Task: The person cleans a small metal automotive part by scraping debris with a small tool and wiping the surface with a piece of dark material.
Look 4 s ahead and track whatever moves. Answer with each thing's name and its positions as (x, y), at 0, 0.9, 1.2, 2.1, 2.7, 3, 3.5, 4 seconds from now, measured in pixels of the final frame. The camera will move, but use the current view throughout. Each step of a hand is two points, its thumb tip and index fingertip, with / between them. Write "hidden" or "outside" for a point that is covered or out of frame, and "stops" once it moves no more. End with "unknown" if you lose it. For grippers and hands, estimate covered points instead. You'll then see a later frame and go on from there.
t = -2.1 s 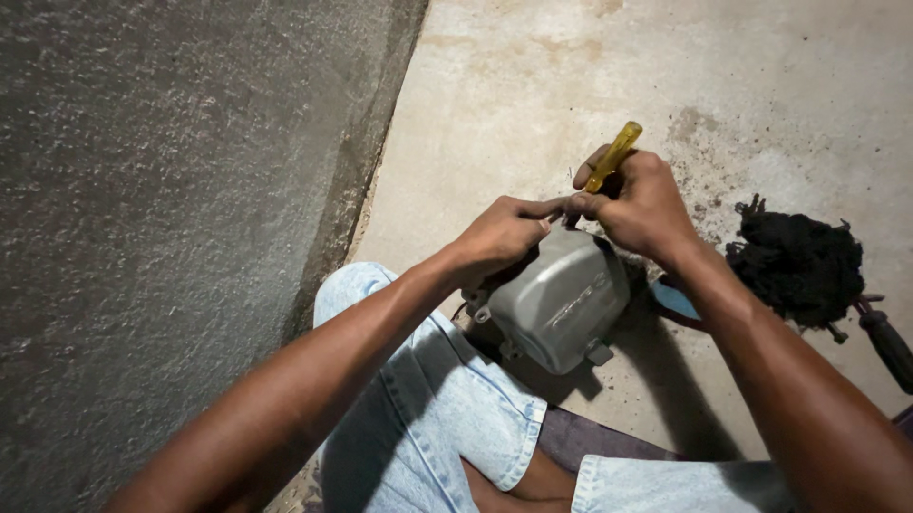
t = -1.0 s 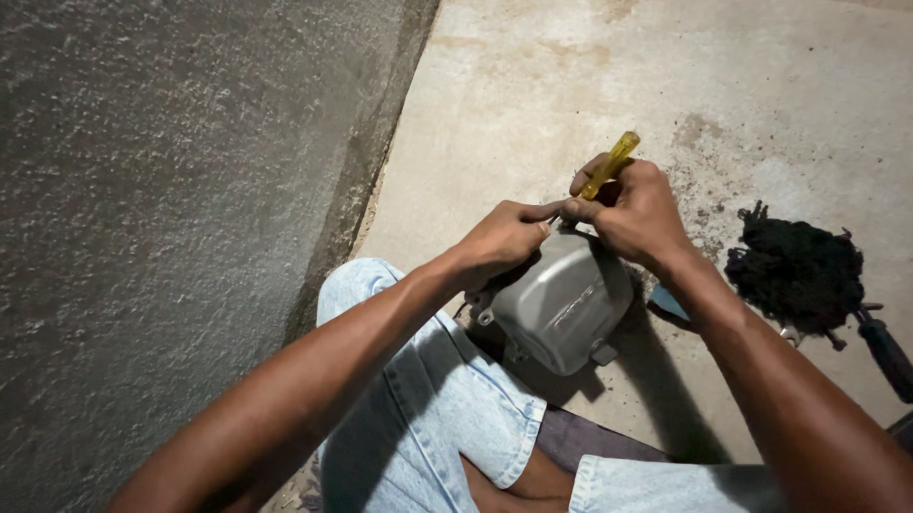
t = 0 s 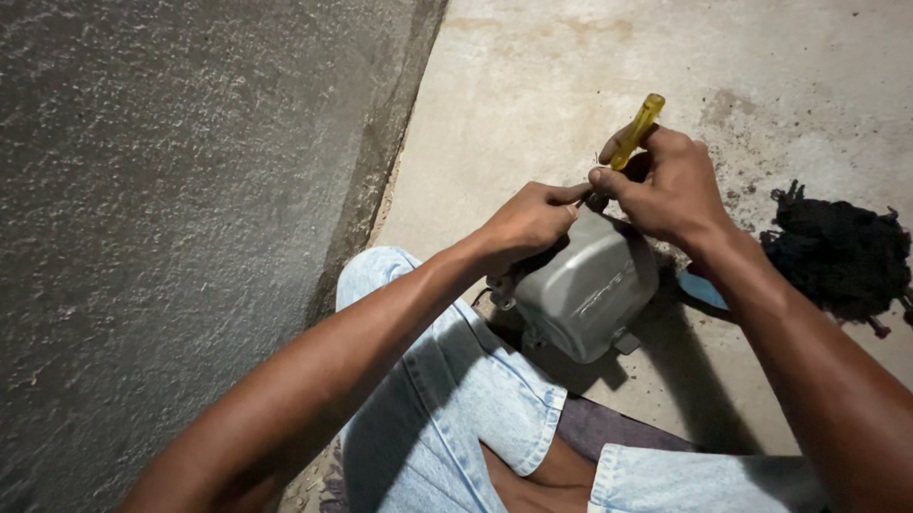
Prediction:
silver metal engine cover: (582, 289) (578, 285) (581, 284) (576, 260) (579, 268) stops
yellow-handled screwdriver: (629, 143) (626, 149) (647, 142) (680, 141) (675, 145) (687, 141) stops
left hand: (573, 211)/(589, 190) (564, 214)/(589, 195) (572, 215)/(598, 189) (588, 200)/(586, 205) (596, 206)/(589, 217) (594, 212)/(587, 221) (591, 221)/(590, 202) (592, 217)/(593, 194)
right hand: (596, 179)/(608, 168) (599, 184)/(607, 170) (614, 177)/(625, 165) (641, 166)/(649, 154) (647, 176)/(649, 169) (646, 172)/(655, 161) (644, 159)/(653, 155) (639, 158)/(653, 153)

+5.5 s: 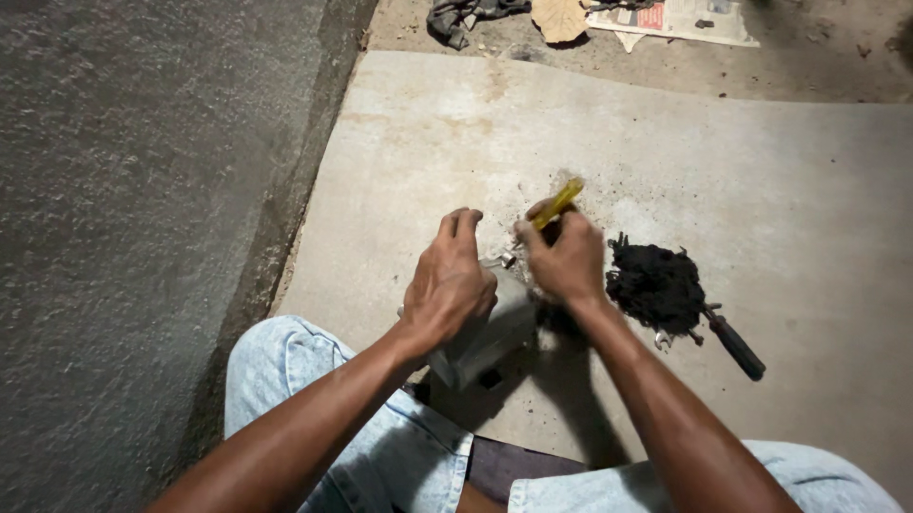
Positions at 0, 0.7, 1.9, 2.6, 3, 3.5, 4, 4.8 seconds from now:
silver metal engine cover: (485, 332) (471, 349) (479, 340) (480, 343) (476, 339) (475, 337) (482, 329) (480, 338)
yellow-handled screwdriver: (551, 209) hidden hidden hidden (536, 309) hidden hidden hidden
black stringy rag: (656, 286) (535, 229) (556, 214) (518, 275) (563, 222) (540, 260) (645, 283) (645, 283)
dark sandpaper piece with blue backing: (573, 335) (573, 335) (573, 335) (573, 335) (573, 335) hidden hidden (530, 262)
left hand: (468, 271)/(474, 205) (547, 291)/(522, 185) (498, 290)/(512, 223) (474, 289)/(493, 211) (479, 287)/(502, 214) (470, 274)/(497, 202) (484, 265)/(497, 262) (493, 269)/(483, 287)
right hand: (522, 225)/(533, 220) (550, 199)/(539, 206) (545, 210)/(562, 196) (534, 283)/(509, 267) (579, 233)/(566, 204) (554, 261)/(552, 239) (548, 315)/(539, 298) (520, 268)/(518, 250)

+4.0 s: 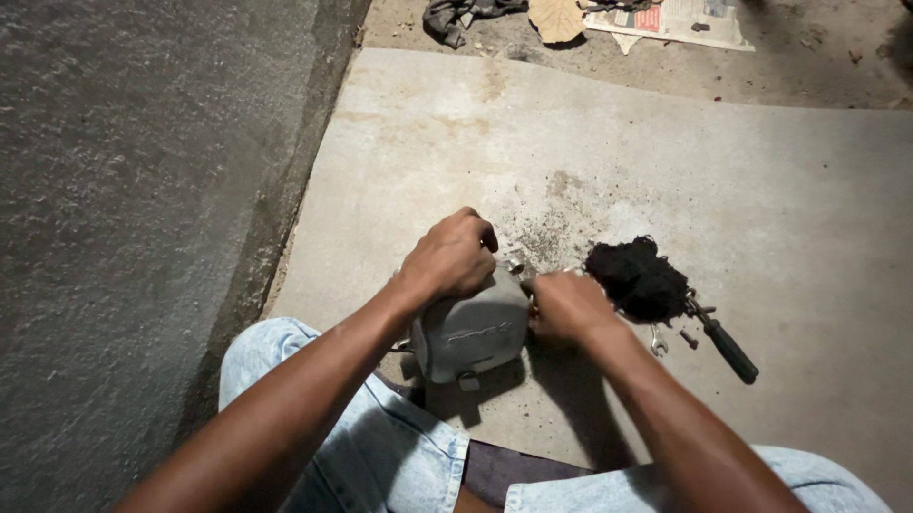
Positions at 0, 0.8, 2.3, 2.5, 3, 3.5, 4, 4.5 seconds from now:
silver metal engine cover: (474, 323) (472, 333) (477, 344) (477, 339) stops
dark sandpaper piece with blue backing: hidden (526, 256) (518, 271) (542, 238) (520, 255) (515, 261) (531, 244) (508, 251)
left hand: (475, 260)/(488, 257) (484, 264)/(474, 282) (492, 275)/(487, 269) (488, 280)/(485, 274) (489, 280)/(487, 273) (491, 278)/(489, 277) (477, 276)/(476, 267) (480, 277)/(479, 248)
right hand: (538, 310)/(529, 293) (511, 263)/(509, 245) (523, 268)/(521, 261) (537, 244)/(536, 241) (530, 256)/(533, 246) (518, 261)/(518, 249) (523, 241)/(530, 238) (534, 245)/(513, 232)

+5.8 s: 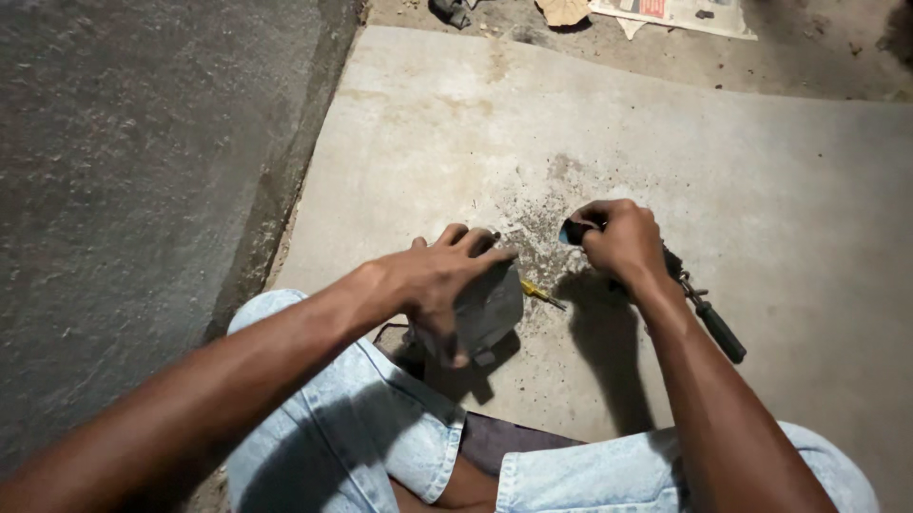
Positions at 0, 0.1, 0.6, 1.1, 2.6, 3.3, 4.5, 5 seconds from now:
silver metal engine cover: (479, 308) (476, 311) (500, 259) (484, 260) (481, 240) (486, 238) (489, 228) (490, 231)
dark sandpaper piece with blue backing: (575, 232) (574, 231) (572, 235) (554, 229) (526, 262) (534, 276) (554, 244) (572, 253)
left hand: (457, 344)/(518, 253) (428, 344)/(537, 266) (455, 261)/(468, 208) (487, 242)/(453, 211) (464, 172)/(446, 196) (462, 171)/(438, 192) (458, 164)/(436, 186) (459, 167)/(435, 180)
right hand: (591, 239)/(570, 222) (591, 240)/(573, 222) (564, 230)/(561, 224) (545, 232)/(543, 220) (524, 252)/(519, 249) (541, 257)/(532, 256) (559, 241)/(550, 241) (571, 245)/(560, 241)

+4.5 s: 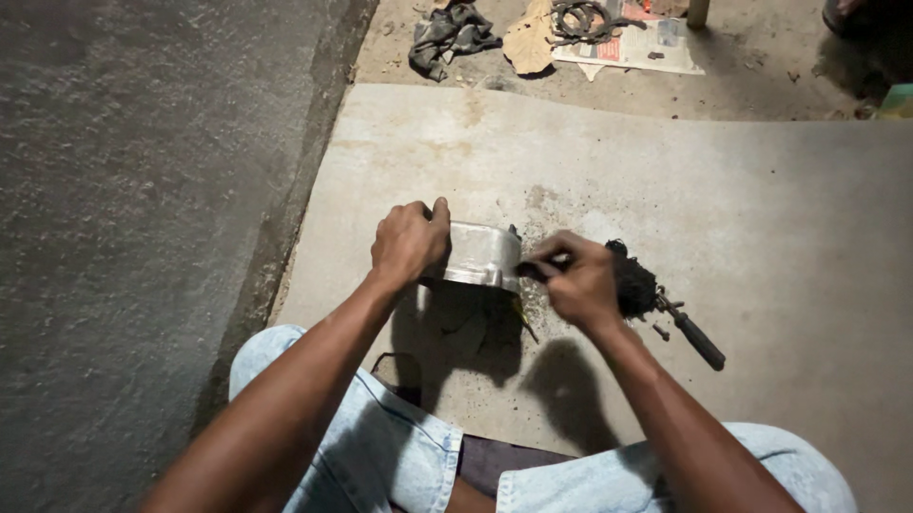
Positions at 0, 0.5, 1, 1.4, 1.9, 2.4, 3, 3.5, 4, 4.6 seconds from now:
silver metal engine cover: (475, 256) (476, 259) (493, 259) (478, 259) (479, 254) (488, 252) hidden hidden hidden (444, 272)
dark sandpaper piece with blue backing: (535, 268) (552, 275) (543, 242) (510, 247) (498, 265) (507, 248) (497, 289) (487, 296) (486, 302) (516, 262)
left hand: (443, 201)/(425, 222) (444, 204)/(424, 217) (470, 291)/(496, 221) (487, 297)/(464, 234) (481, 284)/(470, 223) (503, 282)/(496, 222) (496, 299)/(509, 241) (498, 301)/(506, 224) (487, 310)/(512, 227) (443, 309)/(420, 238)
right hand: (540, 265)/(531, 265) (551, 268)/(541, 265) (524, 242)/(530, 241) (499, 246)/(502, 237) (489, 262)/(499, 248) (510, 259)/(498, 239) (477, 294)/(477, 282) (468, 289)/(471, 283) (473, 278)/(472, 272) (523, 263)/(503, 256)

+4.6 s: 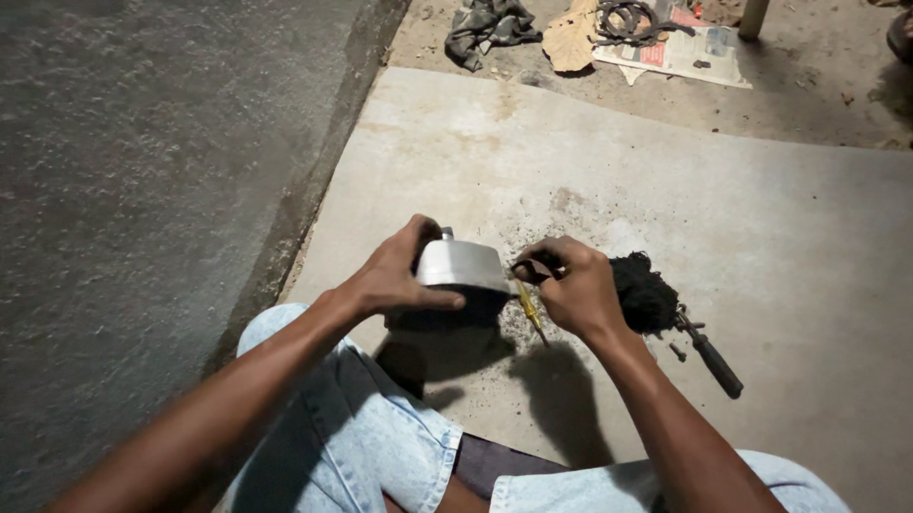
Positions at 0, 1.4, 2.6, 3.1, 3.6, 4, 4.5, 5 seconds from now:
silver metal engine cover: (461, 271) (470, 282) (454, 284) (454, 283) (452, 280) (482, 287) (456, 285) (456, 285)
black stringy rag: (642, 294) (642, 294) (642, 294) (642, 294) (642, 294) (642, 294) (575, 231) (565, 228)
dark sandpaper piece with blue backing: (535, 268) (503, 253) (479, 286) (473, 297) (460, 299) (567, 260) (578, 257) (589, 255)
left hand: (457, 309)/(440, 234) (458, 309)/(454, 227) (455, 321)/(464, 233) (446, 325)/(463, 238) (465, 309)/(466, 236) (471, 326)/(475, 221) (511, 168)/(541, 201) (545, 184)/(585, 232)
right hand: (542, 269)/(523, 261) (496, 254)/(487, 247) (463, 288)/(466, 279) (462, 295)/(463, 288) (451, 302)/(455, 287) (564, 261)/(572, 255) (582, 227)/(587, 231) (583, 217)/(571, 233)

